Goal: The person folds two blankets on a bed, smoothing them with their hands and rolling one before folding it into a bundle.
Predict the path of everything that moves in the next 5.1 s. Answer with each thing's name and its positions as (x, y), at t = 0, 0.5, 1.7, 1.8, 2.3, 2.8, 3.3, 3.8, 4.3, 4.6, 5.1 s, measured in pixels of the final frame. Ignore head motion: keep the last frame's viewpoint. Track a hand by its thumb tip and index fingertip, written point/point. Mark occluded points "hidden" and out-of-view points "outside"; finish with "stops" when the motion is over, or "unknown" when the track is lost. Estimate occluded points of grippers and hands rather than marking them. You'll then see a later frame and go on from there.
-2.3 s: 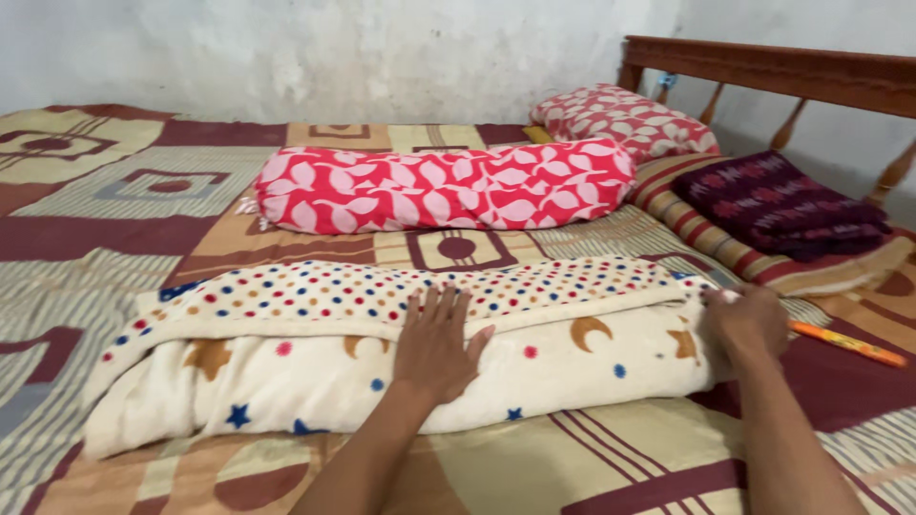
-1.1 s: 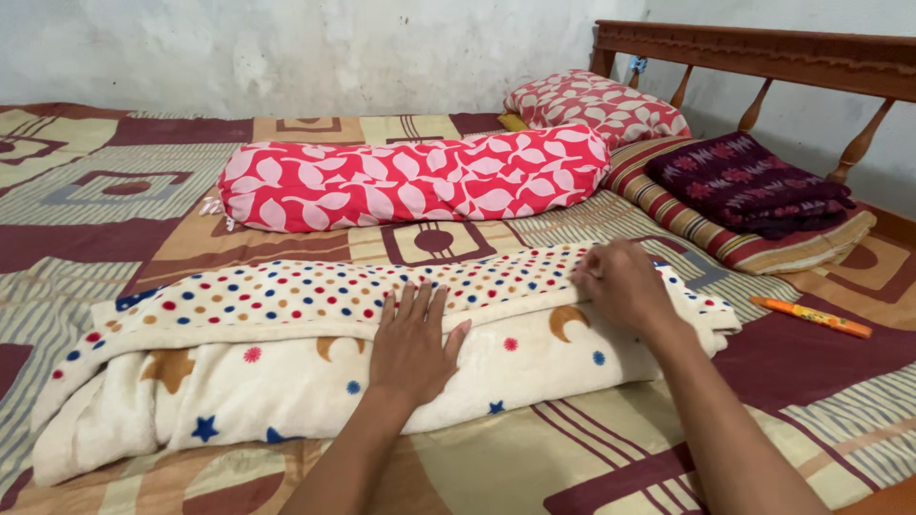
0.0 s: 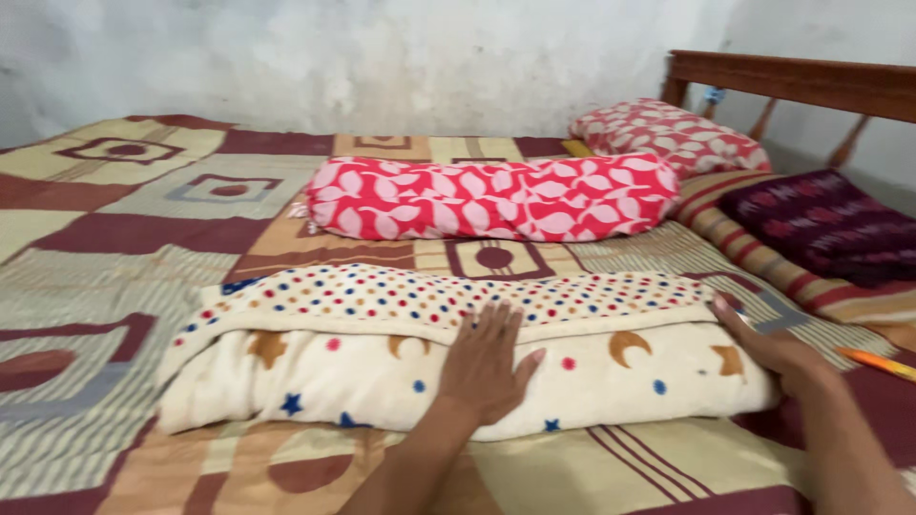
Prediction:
cream fleece blanket with stars, dots and stripes: (465, 352) (486, 336) (314, 354) (318, 353) (338, 349) (346, 361) (336, 356) (335, 343) stops
left hand: (539, 353)/(513, 309) (518, 362)/(502, 313) (210, 311)/(226, 311) (206, 310)/(222, 309) (359, 255)/(350, 246) (310, 275)/(292, 259) (309, 274)/(291, 255) (380, 271)/(348, 242) (310, 265)/(307, 245) (281, 259)/(276, 258) (325, 292)/(309, 256)
right hand: (721, 304)/(757, 336) (696, 226)/(704, 224) (255, 210)/(268, 185) (308, 234)/(340, 216) (317, 322)/(323, 266) (404, 268)/(429, 255) (337, 285)/(365, 249) (363, 296)/(386, 251) (350, 273)/(383, 251) stops

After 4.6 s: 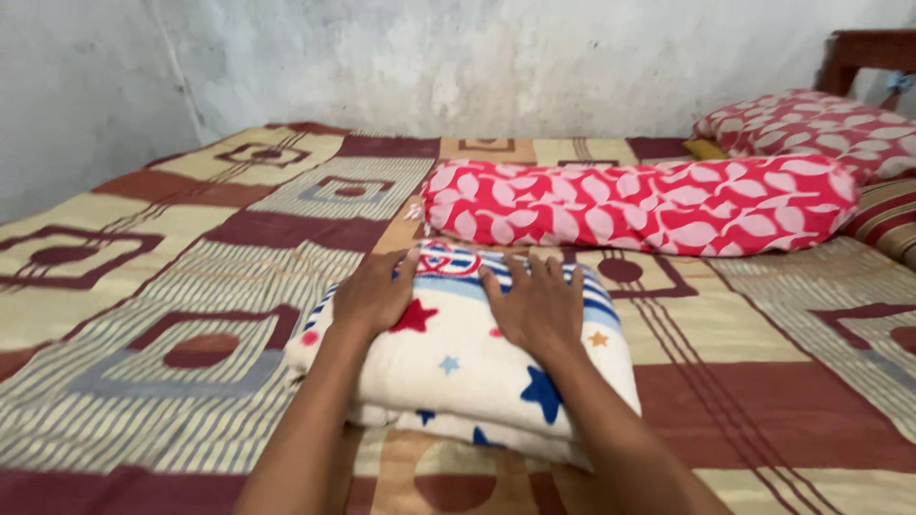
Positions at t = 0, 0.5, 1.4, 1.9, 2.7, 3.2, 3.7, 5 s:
cream fleece blanket with stars, dots and stripes: (465, 351) (465, 348) (471, 334) (478, 283) (486, 289) (480, 291) (473, 334) (464, 344)
left hand: (413, 255)/(404, 253) (458, 291)/(441, 254) (411, 396)/(456, 290) (433, 295)/(427, 206) (380, 289)/(366, 299) (342, 257)/(341, 264) (417, 225)/(408, 205) (511, 253)/(493, 224)
right hand: (482, 274)/(510, 250) (485, 269)/(512, 253) (490, 248)/(516, 235) (488, 327)/(487, 214) (502, 336)/(492, 246) (506, 344)/(494, 259) (485, 250)/(498, 231) (512, 271)/(530, 247)

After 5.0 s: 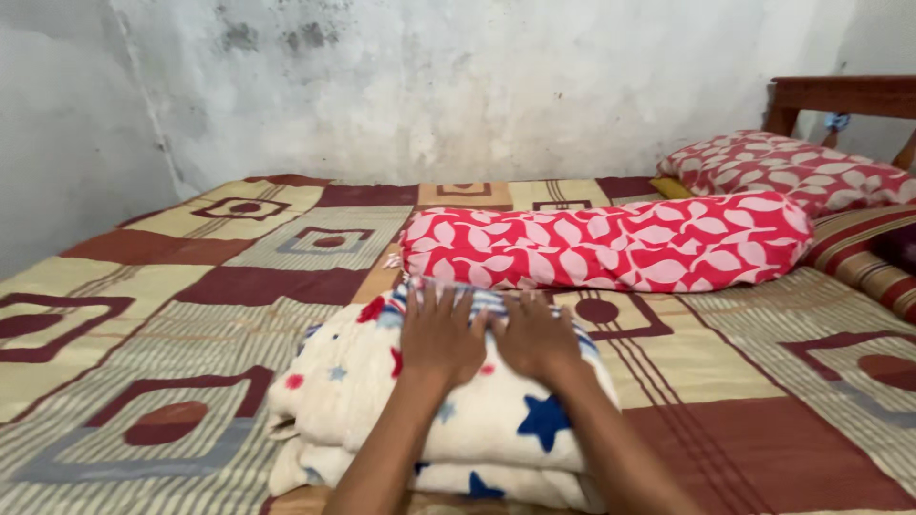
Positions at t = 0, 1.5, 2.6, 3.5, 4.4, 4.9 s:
cream fleece blanket with stars, dots and stripes: (447, 398) (469, 399) (459, 392) (461, 394) (449, 400) (453, 392)
left hand: (489, 302)/(469, 272) (382, 331)/(320, 339) (352, 336)/(309, 378) (346, 334)/(302, 383) (400, 332)/(383, 303) (380, 330)/(361, 313)
right hand: (492, 318)/(509, 291) (594, 339)/(547, 364) (564, 307)/(569, 330) (409, 303)/(444, 267) (501, 312)/(514, 289) (466, 317)/(488, 279)

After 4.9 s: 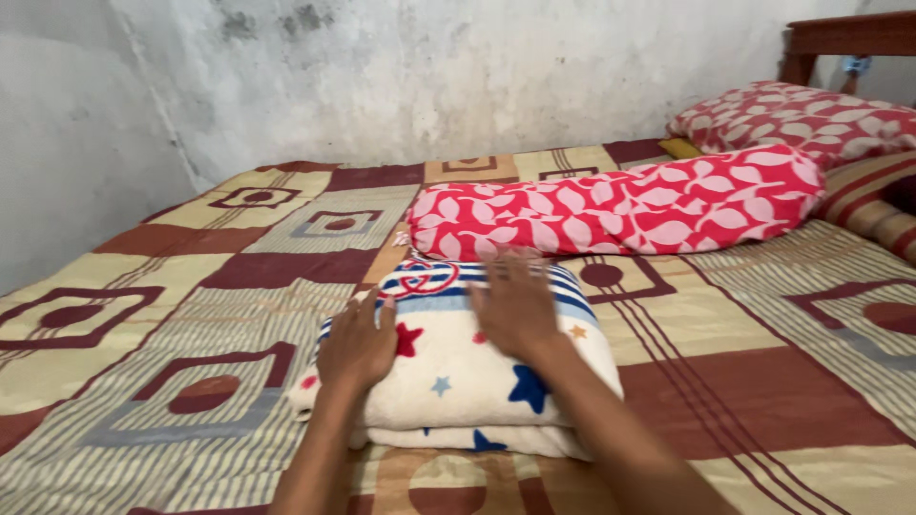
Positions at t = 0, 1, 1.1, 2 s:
cream fleece blanket with stars, dots and stripes: (461, 358) (483, 357) (479, 355) (465, 358)
left hand: (389, 302)/(372, 289) (395, 326)/(381, 300) (378, 316)/(375, 297) (512, 315)/(470, 278)
right hand: (469, 287)/(489, 250) (371, 313)/(378, 275) (377, 321)/(380, 291) (563, 282)/(578, 278)

